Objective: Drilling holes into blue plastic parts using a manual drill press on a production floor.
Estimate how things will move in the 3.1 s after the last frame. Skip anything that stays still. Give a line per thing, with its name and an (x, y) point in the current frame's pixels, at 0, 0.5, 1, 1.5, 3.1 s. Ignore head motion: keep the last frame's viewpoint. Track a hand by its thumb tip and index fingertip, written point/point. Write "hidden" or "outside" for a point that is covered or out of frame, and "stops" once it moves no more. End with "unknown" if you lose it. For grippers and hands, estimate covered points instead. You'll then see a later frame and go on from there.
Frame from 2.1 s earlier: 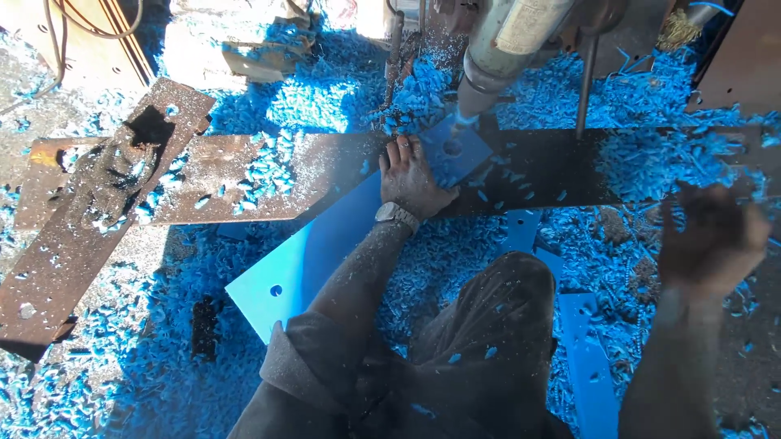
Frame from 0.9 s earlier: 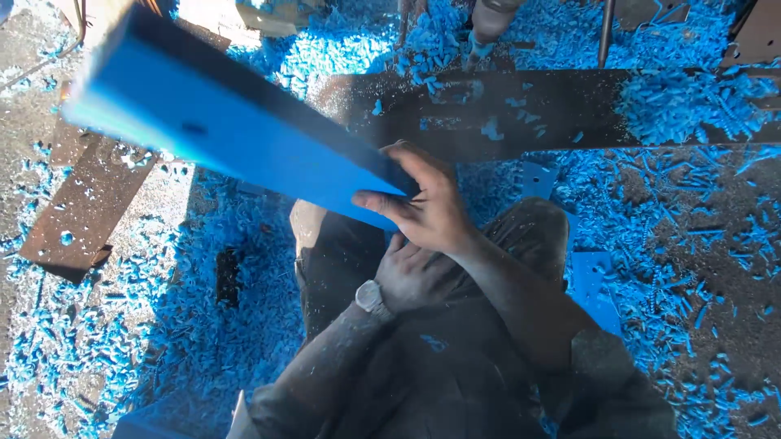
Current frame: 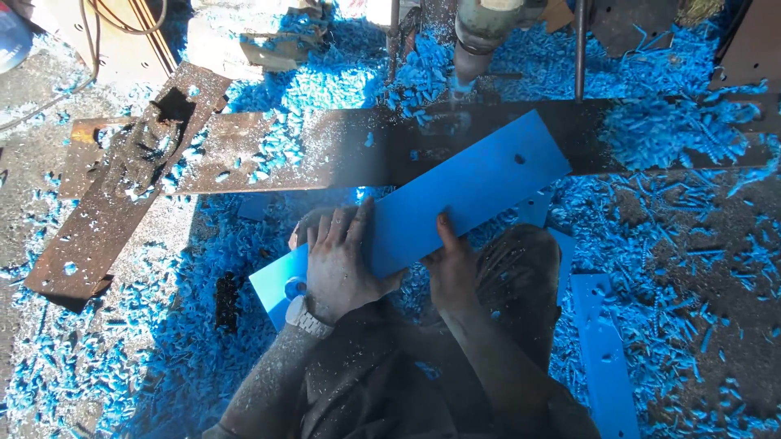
blue plastic plate with two holes: (412, 222) (366, 224) (378, 205) (377, 202) (388, 198)
drill press metal feed lever: (580, 51) (580, 51) (580, 51) (580, 51) (642, 7)
left hand: (399, 273)/(372, 199) (374, 269)/(336, 208) (394, 242)/(352, 188) (443, 190)/(404, 132) (458, 163)/(417, 113)
right hand: (438, 214)/(445, 214) (397, 207)/(410, 216) (430, 202)/(421, 213) (540, 174)/(534, 179) (717, 72)/(712, 65)

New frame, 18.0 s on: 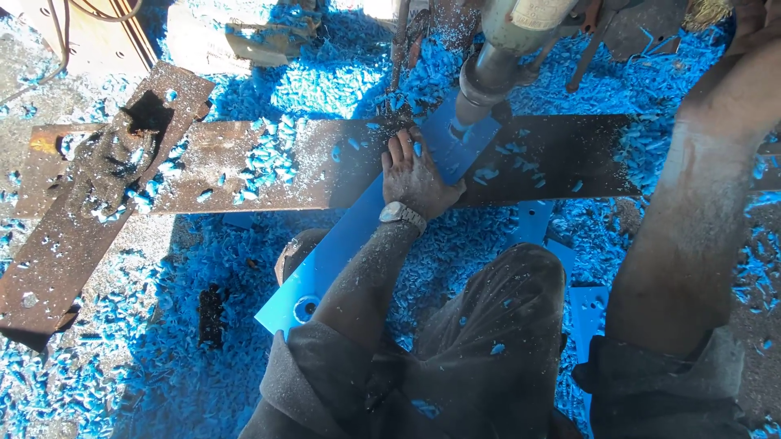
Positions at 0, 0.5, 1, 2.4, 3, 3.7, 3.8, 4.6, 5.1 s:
drill press metal feed lever: hidden hidden hidden (734, 8) (724, 10) (713, 16) (712, 19) (701, 20) (698, 22)

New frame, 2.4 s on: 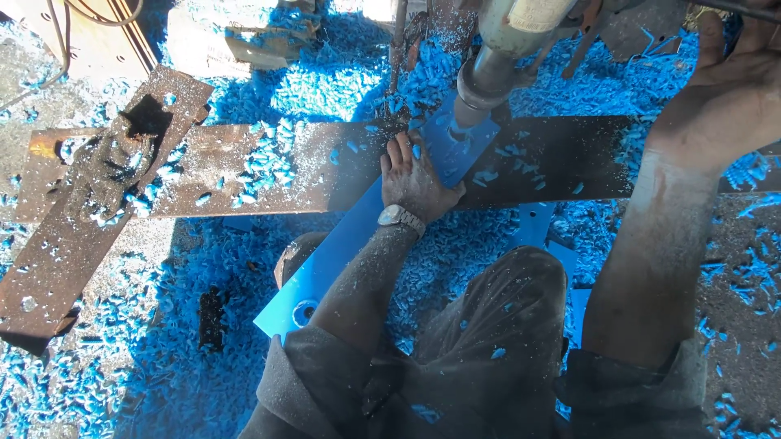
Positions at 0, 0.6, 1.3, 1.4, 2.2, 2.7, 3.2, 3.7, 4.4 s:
blue plastic plate with two holes: (375, 223) (374, 219) (373, 219) (373, 226) (373, 221) (373, 221) (374, 220) (377, 221) (381, 258)
drill press metal feed lever: (738, 9) (728, 10) (717, 16) (716, 19) (706, 21) (702, 22) (710, 20) (724, 28) (620, 110)
left hand: (458, 178)/(414, 129) (460, 177)/(414, 128) (457, 178)/(414, 129) (457, 180)/(414, 131) (459, 181)/(413, 128) (459, 179)/(413, 130) (461, 178)/(416, 128) (459, 181)/(416, 133) (473, 238)/(429, 172)
right hand: outside/(766, 17) outside/(771, 23) outside/(752, 37) outside/(750, 35) outside/(751, 41) outside/(754, 48) outside/(754, 49) outside/(747, 51) (529, 221)/(536, 215)

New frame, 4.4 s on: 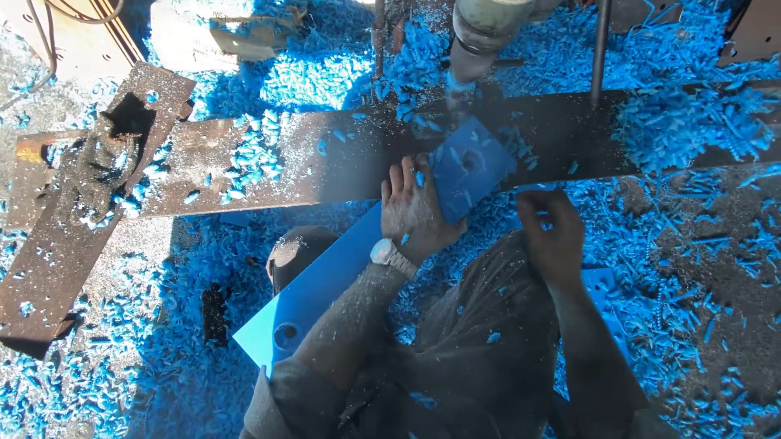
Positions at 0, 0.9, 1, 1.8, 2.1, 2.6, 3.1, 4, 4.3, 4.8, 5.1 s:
blue plastic plate with two holes: (376, 246) (399, 297) (399, 296) (558, 323) (531, 341) (698, 349) outside outside outside outside outside
left hand: (466, 222)/(420, 158) (488, 304)/(481, 241) (486, 305)/(481, 240) (618, 361)/(649, 288) (600, 382)/(645, 326) outside outside outside outside outside outside
right hand: (520, 202)/(527, 196) (556, 291)/(559, 290) (590, 294)/(593, 292) (677, 340)/(687, 333) (722, 373)/(700, 372) (660, 424)/(680, 408) outside outside outside outside outside

